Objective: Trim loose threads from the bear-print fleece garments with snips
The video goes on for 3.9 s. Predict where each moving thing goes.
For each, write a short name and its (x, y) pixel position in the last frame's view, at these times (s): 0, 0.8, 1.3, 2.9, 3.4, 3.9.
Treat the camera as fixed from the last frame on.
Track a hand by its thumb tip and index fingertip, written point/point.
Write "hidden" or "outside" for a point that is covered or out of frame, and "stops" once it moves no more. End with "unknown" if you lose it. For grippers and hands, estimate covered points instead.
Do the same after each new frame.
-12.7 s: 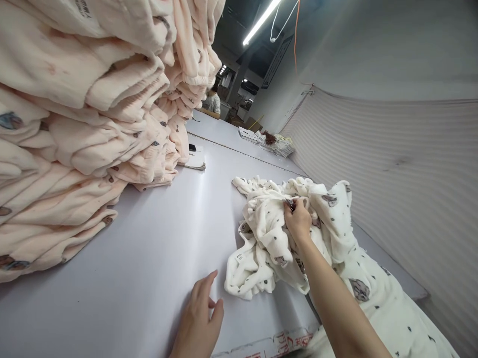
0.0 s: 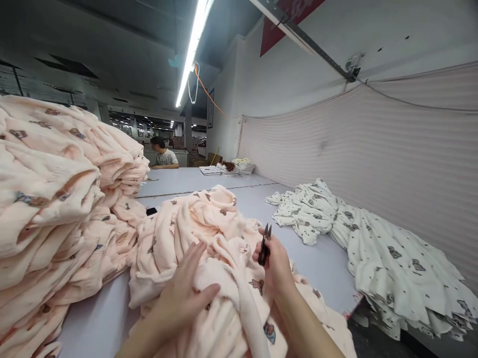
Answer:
black thread snips: (264, 246) (245, 246) (254, 258) (249, 279) (249, 263) (250, 268)
pink bear-print fleece garment: (228, 303) (230, 272) (237, 267) (230, 268) (229, 270) (231, 273)
left hand: (207, 286)/(204, 253) (220, 280)/(220, 277) unknown
right hand: (264, 237)/(261, 235) (245, 255)/(237, 253) (243, 255)/(241, 260) (248, 277)/(244, 269) (245, 262)/(238, 258) (245, 269)/(240, 260)

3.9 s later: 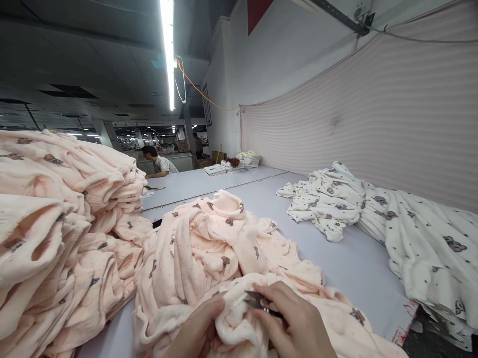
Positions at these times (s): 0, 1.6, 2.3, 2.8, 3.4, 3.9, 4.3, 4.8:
black thread snips: (263, 304) (312, 350) outside outside (249, 327) (242, 342) (238, 343) (229, 344)
pink bear-print fleece garment: hidden (278, 342) outside outside outside outside outside outside
right hand: (256, 308)/(249, 293) (303, 354)/(292, 339) outside outside (241, 333)/(238, 325) (238, 342)/(229, 329) (236, 346)/(226, 330) (234, 356)/(226, 336)

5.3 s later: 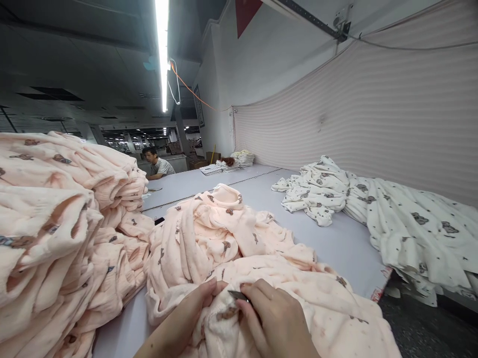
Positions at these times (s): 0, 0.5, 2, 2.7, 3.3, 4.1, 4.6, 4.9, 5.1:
black thread snips: (240, 296) (236, 303) (343, 318) (309, 346) (310, 331) (300, 328) (301, 334) (292, 342) (293, 344)
pink bear-print fleece garment: (226, 316) (222, 323) (225, 319) (211, 302) stops
pink bear-print fleece garment: hidden hidden (302, 341) (276, 335) (282, 342) (272, 342) (272, 347) (271, 350) (269, 352)
left hand: (219, 279)/(238, 286) (221, 280)/(240, 285) (232, 332)/(256, 330) (279, 325)/(272, 322) (272, 331)/(274, 324) (268, 322)/(276, 315) (272, 331)/(286, 323) (267, 331)/(280, 324) unknown
right hand: (247, 299)/(239, 293) (243, 307)/(239, 292) (327, 314)/(319, 308) (300, 349)/(293, 334) (301, 331)/(297, 331) (297, 332)/(286, 320) (298, 333)/(287, 320) (295, 351)/(287, 330) (294, 350)/(286, 334)

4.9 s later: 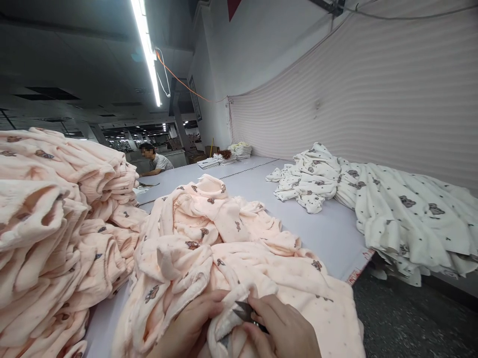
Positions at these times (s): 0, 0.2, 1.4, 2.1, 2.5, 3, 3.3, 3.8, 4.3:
black thread snips: (249, 314) (249, 316) (280, 310) (245, 322) (234, 333) (246, 306) (237, 311) (237, 311) (274, 298)
pink bear-print fleece garment: (229, 321) (229, 324) (191, 293) hidden hidden hidden hidden hidden hidden
pink bear-print fleece garment: hidden hidden (249, 316) (217, 321) (215, 317) (212, 314) (211, 316) (213, 320) (245, 312)
right hand: (250, 322)/(246, 304) (249, 321)/(245, 307) (272, 305)/(271, 304) (237, 322)/(230, 307) (231, 329)/(230, 318) (235, 303)/(236, 306) (230, 310)/(224, 305) (229, 310)/(226, 303) (265, 290)/(268, 299)

